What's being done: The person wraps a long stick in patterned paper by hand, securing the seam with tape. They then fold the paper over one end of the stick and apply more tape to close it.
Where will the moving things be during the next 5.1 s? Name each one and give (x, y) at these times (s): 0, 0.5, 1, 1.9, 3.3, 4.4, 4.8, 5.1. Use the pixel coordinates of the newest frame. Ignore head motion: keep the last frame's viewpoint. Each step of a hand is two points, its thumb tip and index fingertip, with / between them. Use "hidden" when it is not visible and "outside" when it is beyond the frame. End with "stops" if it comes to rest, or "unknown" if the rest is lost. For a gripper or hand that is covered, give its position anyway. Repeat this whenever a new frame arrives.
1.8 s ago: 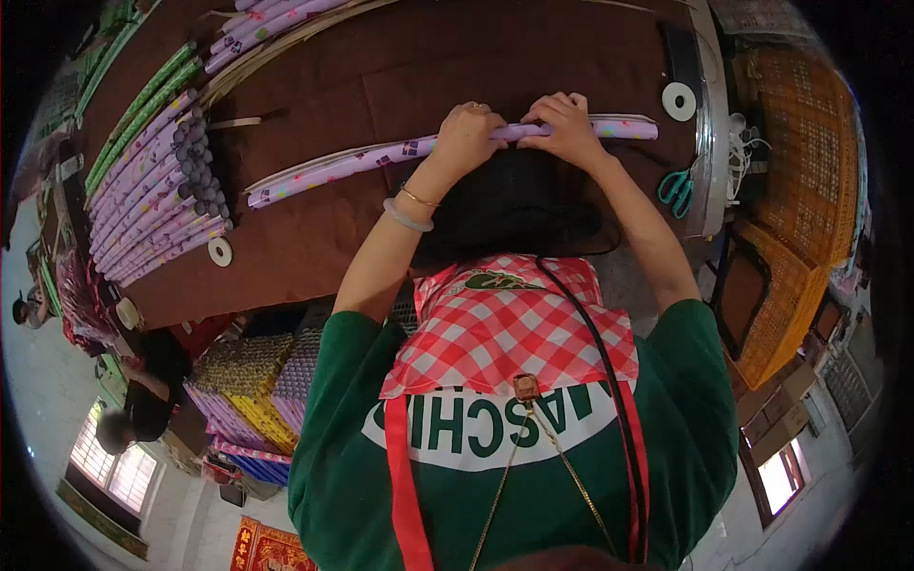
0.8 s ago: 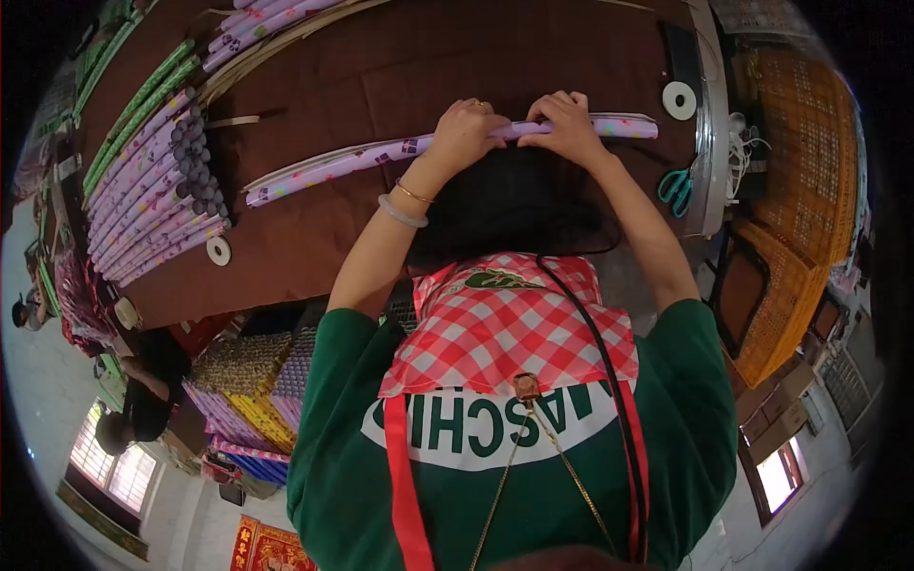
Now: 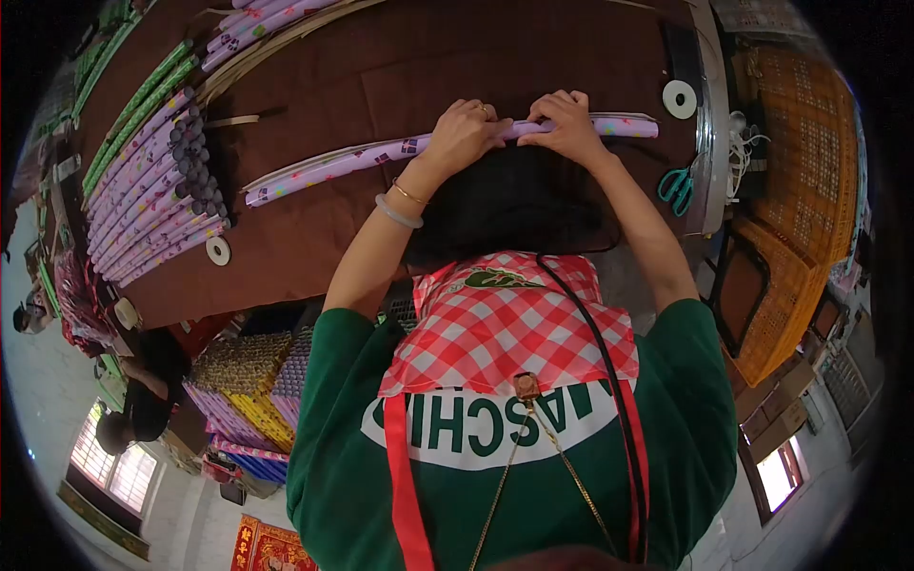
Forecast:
right hand: (520, 144)/(537, 121) (521, 144)/(520, 113) (523, 142)/(518, 120) (528, 136)/(529, 105) (540, 146)/(542, 120) (543, 139)/(554, 113) (544, 141)/(565, 123) (548, 144)/(558, 104)

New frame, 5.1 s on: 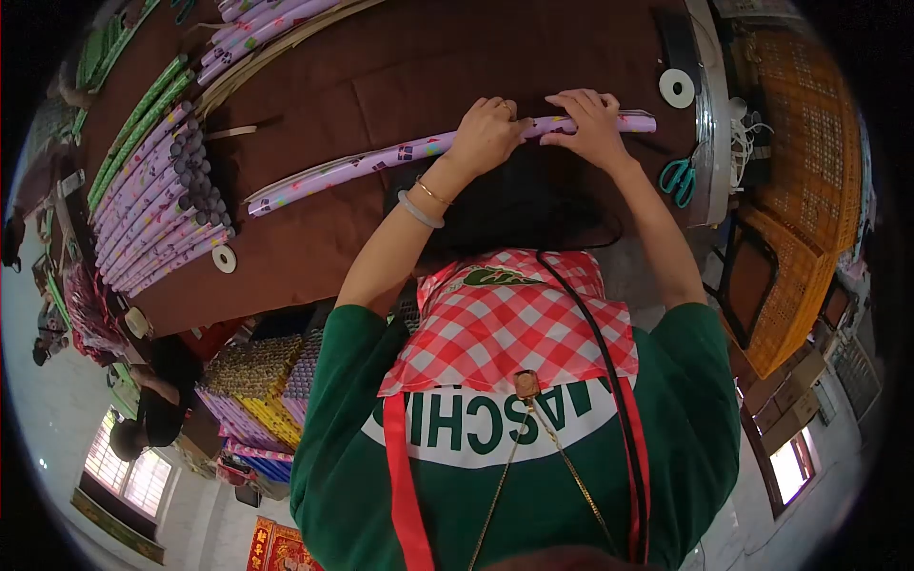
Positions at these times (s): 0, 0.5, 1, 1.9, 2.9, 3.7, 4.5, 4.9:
stick wrapped in purple patterned paper: (451, 141) (453, 142) (454, 138) (455, 136) (453, 136) (460, 133) (464, 134) (469, 131)
left hand: (522, 137)/(529, 122) (518, 141)/(525, 118) (519, 135)/(523, 118) (519, 134)/(523, 110) (519, 131)/(517, 110) (512, 138)/(511, 114) (543, 135)/(545, 110) (547, 132)/(551, 108)
right hand: (543, 140)/(551, 100) (552, 143)/(555, 118) (552, 136)/(553, 110) (557, 132)/(554, 111) (552, 132)/(546, 122) (574, 127)/(574, 84) stops

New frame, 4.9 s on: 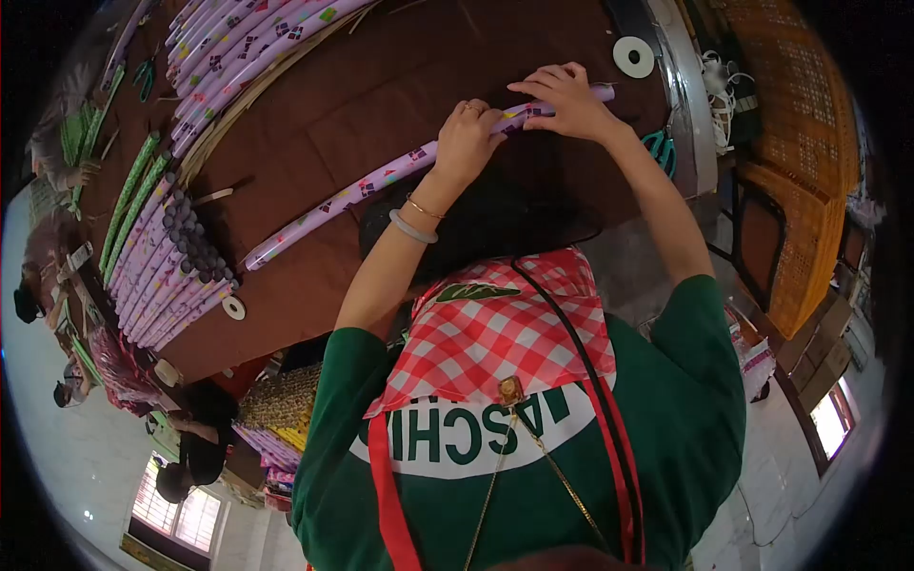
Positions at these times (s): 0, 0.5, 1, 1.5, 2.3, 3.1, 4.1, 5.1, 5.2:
left hand: (501, 138)/(499, 112) (507, 141)/(493, 106) (503, 139)/(487, 114) (506, 143)/(497, 121) (506, 142)/(498, 123) (505, 143)/(497, 125) (516, 143)/(525, 121) stops
right hand: (527, 124)/(512, 86) (551, 129)/(548, 108) (549, 126)/(547, 106) (529, 136)/(505, 106) (528, 131)/(521, 103) (531, 138)/(539, 117) (536, 140)/(532, 109) (544, 135)/(536, 111) (544, 136)/(534, 114)

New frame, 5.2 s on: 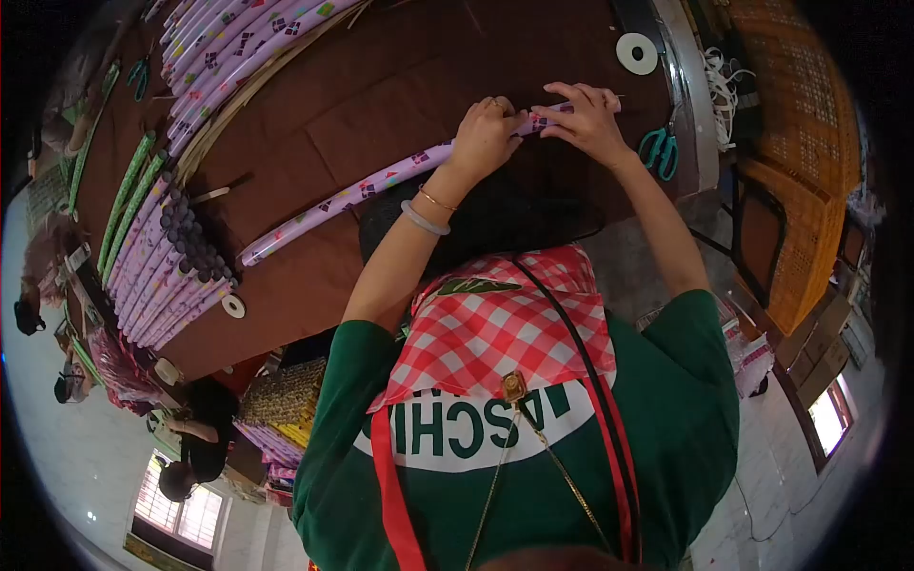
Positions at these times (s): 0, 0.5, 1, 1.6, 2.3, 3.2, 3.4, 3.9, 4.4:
stick wrapped in purple patterned paper: (424, 160) (425, 159) (425, 159) (435, 147) stops
left hand: (516, 138)/(525, 115) (517, 138)/(527, 115) (518, 139)/(525, 114) (520, 121)/(529, 101) stops
right hand: (546, 132)/(536, 110) (544, 130)/(545, 97) (566, 124)/(579, 105) (600, 102)/(599, 100) (617, 95)/(606, 105) (622, 94)/(613, 95) (619, 90)/(611, 97) stops

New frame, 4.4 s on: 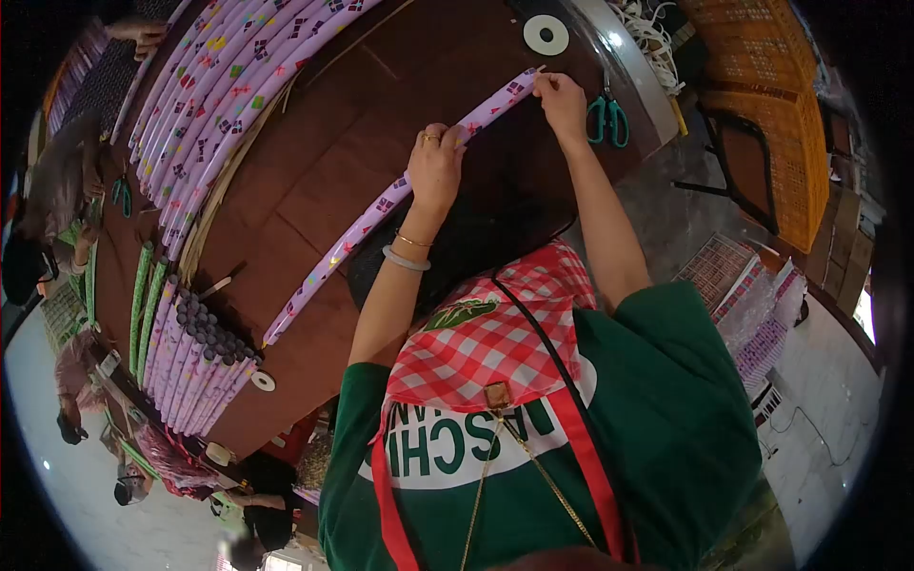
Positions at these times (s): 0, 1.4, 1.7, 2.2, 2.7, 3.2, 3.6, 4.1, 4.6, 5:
right hand: (537, 77)/(538, 82) (507, 91)/(553, 67) (517, 87)/(555, 63) (522, 79)/(552, 62) (499, 96)/(545, 69) (496, 101)/(551, 65) (551, 68)/(561, 70) (524, 65)/(534, 78) (559, 76)/(558, 69) (516, 121)/(518, 101)

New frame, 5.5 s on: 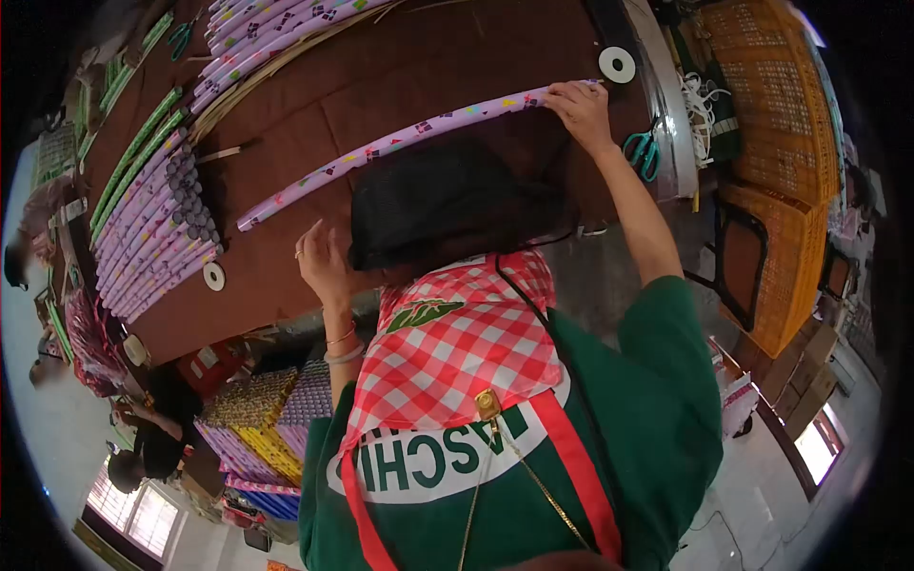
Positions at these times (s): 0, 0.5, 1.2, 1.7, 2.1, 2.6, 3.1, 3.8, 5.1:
stick wrapped in purple patterned paper: (404, 137) (397, 138) (378, 147) (380, 147) (382, 145) (389, 144) (393, 141) (380, 146) (406, 141)
left hand: (329, 232)/(318, 223) (312, 239)/(304, 229) (306, 211)/(296, 201) (304, 194)/(294, 189) (302, 194)/(296, 184) (304, 195)/(298, 184) (304, 196)/(297, 185) (305, 193)/(297, 184) (303, 200)/(297, 192)
right hand: (548, 106)/(548, 97) (545, 107)/(554, 82) (490, 130)/(480, 100) (490, 130)/(476, 103) (475, 129)/(445, 114) (570, 108)/(562, 82) (480, 108)/(538, 73) (455, 123)/(501, 77) (593, 84)/(587, 96)

